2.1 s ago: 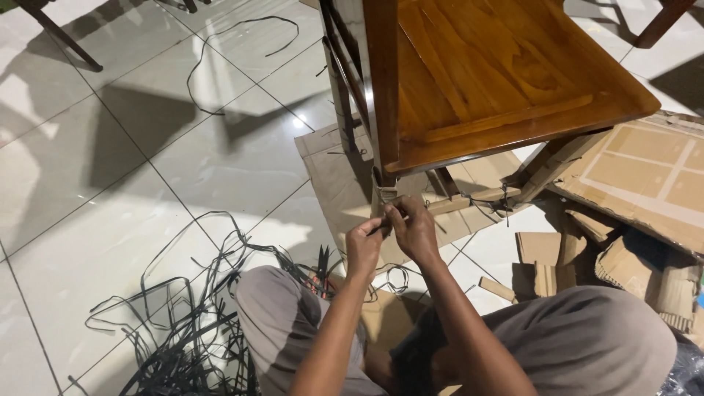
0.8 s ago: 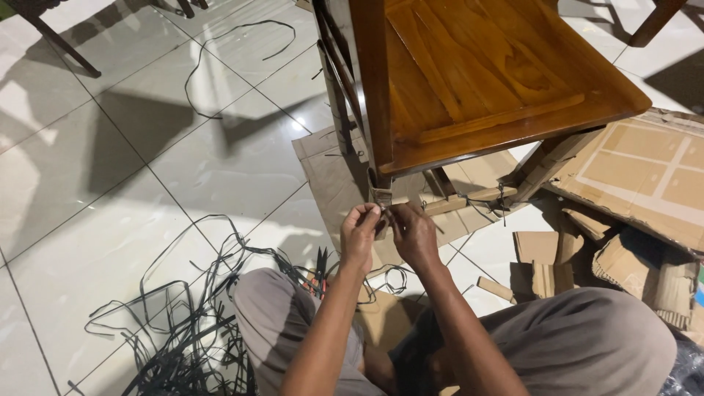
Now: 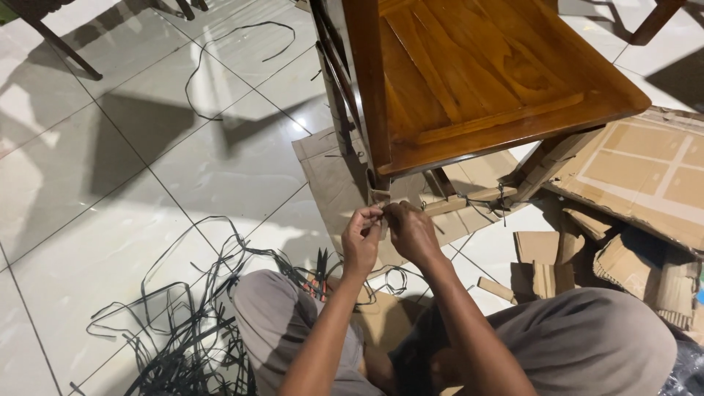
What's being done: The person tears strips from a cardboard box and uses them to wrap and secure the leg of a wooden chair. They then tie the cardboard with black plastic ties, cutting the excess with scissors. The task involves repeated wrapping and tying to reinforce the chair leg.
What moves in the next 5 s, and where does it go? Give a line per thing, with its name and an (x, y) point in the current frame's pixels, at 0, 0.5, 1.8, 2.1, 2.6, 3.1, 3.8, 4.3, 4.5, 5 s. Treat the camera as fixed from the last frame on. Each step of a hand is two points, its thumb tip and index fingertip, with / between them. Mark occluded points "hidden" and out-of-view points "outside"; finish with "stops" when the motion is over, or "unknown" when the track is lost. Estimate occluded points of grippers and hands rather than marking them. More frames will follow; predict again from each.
left hand: (381, 224)/(382, 215) (372, 217)/(373, 214) (372, 214)/(378, 213) (370, 218)/(376, 219) (372, 219)/(381, 212) (376, 220)/(383, 219) (376, 226)/(380, 225) (381, 210)/(384, 208) (383, 209)/(387, 206) (381, 202)/(386, 197)
right hand: (390, 221)/(386, 218) (393, 220)/(388, 211) (395, 201)/(390, 185) (393, 201)/(389, 201) (400, 207)/(391, 204) (398, 211)/(389, 207) (390, 208)/(385, 199) (392, 212)/(390, 207) (388, 212)/(389, 210) (392, 205)/(388, 203)

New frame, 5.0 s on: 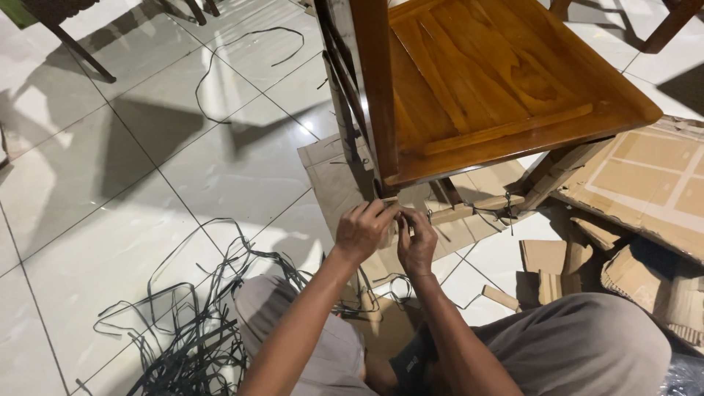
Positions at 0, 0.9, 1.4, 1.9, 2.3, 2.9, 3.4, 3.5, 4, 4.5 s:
short black plastic tie: (397, 212) (400, 206) (398, 204) (387, 214) (389, 217) (384, 223) (384, 230) (387, 231) (388, 216) (388, 216)
curled black plastic tie: (399, 287) (399, 287) (399, 287) (399, 287) (399, 287) (399, 287) (399, 287) (399, 287) (391, 295) (382, 299)
left hand: (389, 211)/(395, 206) (392, 208)/(383, 212) (392, 208)/(386, 210) (383, 216)/(386, 213) (387, 217)/(386, 216) (376, 218)/(378, 218) (376, 219)/(378, 218) (376, 220)/(379, 220) (365, 291)/(369, 285) (376, 309)/(378, 305)
right hand: (400, 214)/(397, 212) (401, 211)/(405, 210) (397, 211)/(397, 207) (392, 218)/(389, 214) (393, 220)/(391, 214) (396, 227)/(396, 228) (396, 242)/(396, 246) (400, 245)/(399, 248) (400, 302)/(405, 296) (398, 313)/(400, 297)

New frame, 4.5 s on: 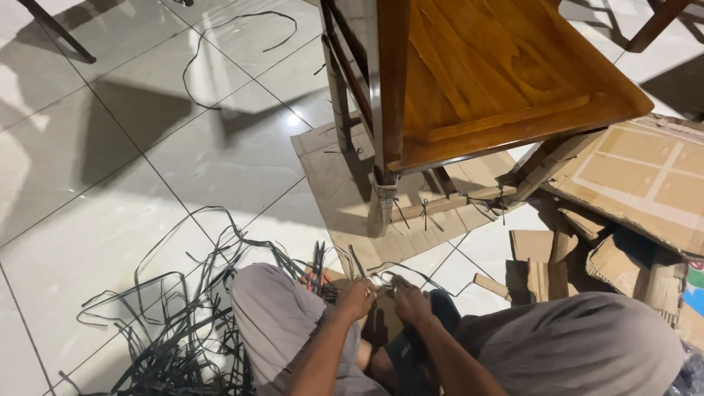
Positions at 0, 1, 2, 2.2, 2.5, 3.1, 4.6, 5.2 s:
curled black plastic tie: (382, 283) (415, 242) (401, 262) (394, 258) (378, 282) (370, 273) (284, 315) (264, 342)
left hand: (372, 294)/(374, 291) (397, 254)/(394, 247) (365, 268)/(366, 273) (361, 289)/(361, 293) (361, 282)/(358, 277) (363, 277)/(364, 277) (282, 306)/(282, 299) (206, 317)/(192, 313)
right hand: (393, 298)/(394, 283) (415, 247)/(411, 235) (436, 266)/(437, 263) (420, 275)/(421, 269) (388, 289)/(381, 274) (374, 258)/(376, 255) (318, 290)/(329, 288) (294, 345)/(288, 322)

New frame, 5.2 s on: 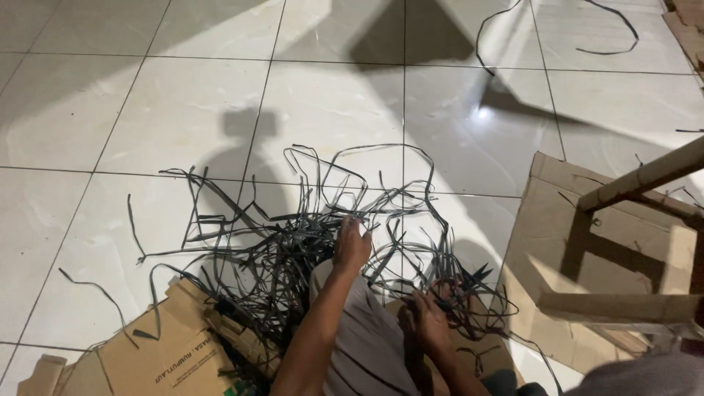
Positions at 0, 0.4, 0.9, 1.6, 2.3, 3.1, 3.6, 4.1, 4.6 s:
curled black plastic tie: (420, 299) (434, 318) (423, 311) (427, 310) (440, 284) (419, 321) (425, 298) (408, 306) (399, 314)
tangled pile of black plastic ties: (297, 251) (294, 246) (284, 247) (298, 251) (281, 253) (302, 247) (300, 252) (296, 265) (297, 269)
left hand: (367, 234)/(360, 222) (347, 219)/(340, 212) (331, 218)/(329, 209) (363, 211)/(365, 207) (422, 279)/(426, 273) (374, 258)/(366, 252) (379, 246)/(374, 240) (379, 266)/(380, 258) (347, 252)/(343, 246)
right hand: (407, 312)/(416, 291) (421, 325)/(424, 309) (418, 322)/(420, 312) (421, 317)/(421, 311) (441, 277)/(428, 280) (414, 322)/(416, 323) (423, 299)/(422, 300) (405, 307)/(404, 305) (396, 319)/(396, 313)

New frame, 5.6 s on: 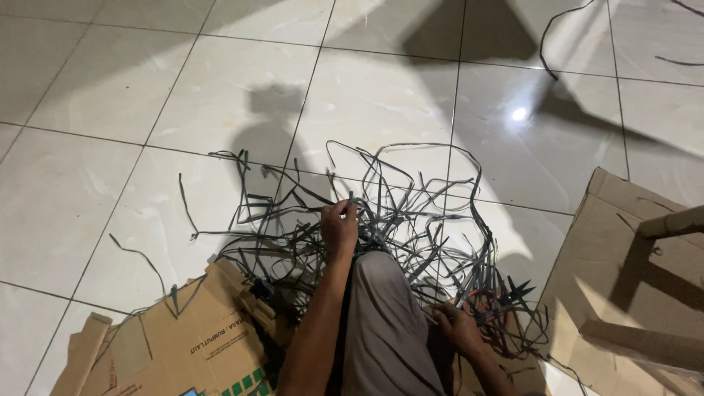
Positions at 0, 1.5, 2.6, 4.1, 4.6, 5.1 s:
curled black plastic tie: (437, 309) (472, 284) (484, 287) (502, 320) (488, 332) (495, 341)
tangled pile of black plastic ties: (336, 240) (331, 246) (337, 247) (345, 217) (330, 217) (343, 222)
left hand: (353, 205)/(348, 204) (350, 235)/(341, 214) (410, 200)/(409, 192) (467, 294)/(499, 286) (473, 263)/(477, 247) (479, 248)/(473, 245)
right hand: (436, 313)/(436, 308) (487, 267)/(475, 273) (502, 272)/(483, 280) (505, 321)/(491, 317) (510, 328)/(501, 323) (527, 351)/(515, 342)

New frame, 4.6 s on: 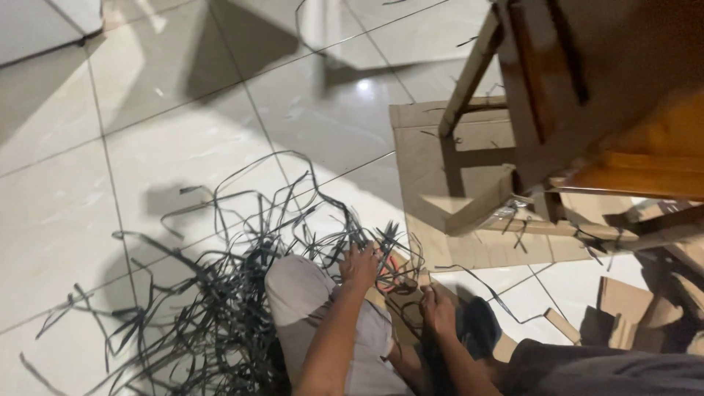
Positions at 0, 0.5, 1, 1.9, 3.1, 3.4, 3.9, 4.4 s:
curled black plastic tie: (418, 305) (426, 310) (424, 292) (449, 285) (544, 261) (508, 220) (490, 231) (467, 229)
tangled pile of black plastic ties: (225, 308) (243, 300) stops
left hand: (374, 257)/(370, 241) (370, 244)/(365, 244) (420, 293)/(423, 253) (382, 281)/(383, 270) (476, 234)/(470, 205) (482, 235)/(470, 206) (476, 242)/(470, 219) (456, 205)/(456, 202)
right hand: (429, 291)/(422, 290) (449, 301)/(439, 298) (433, 279)/(421, 291) (495, 265)/(481, 266) (555, 260)/(548, 264) (516, 220)/(513, 221) (488, 220)/(477, 221) (479, 219)/(466, 219)

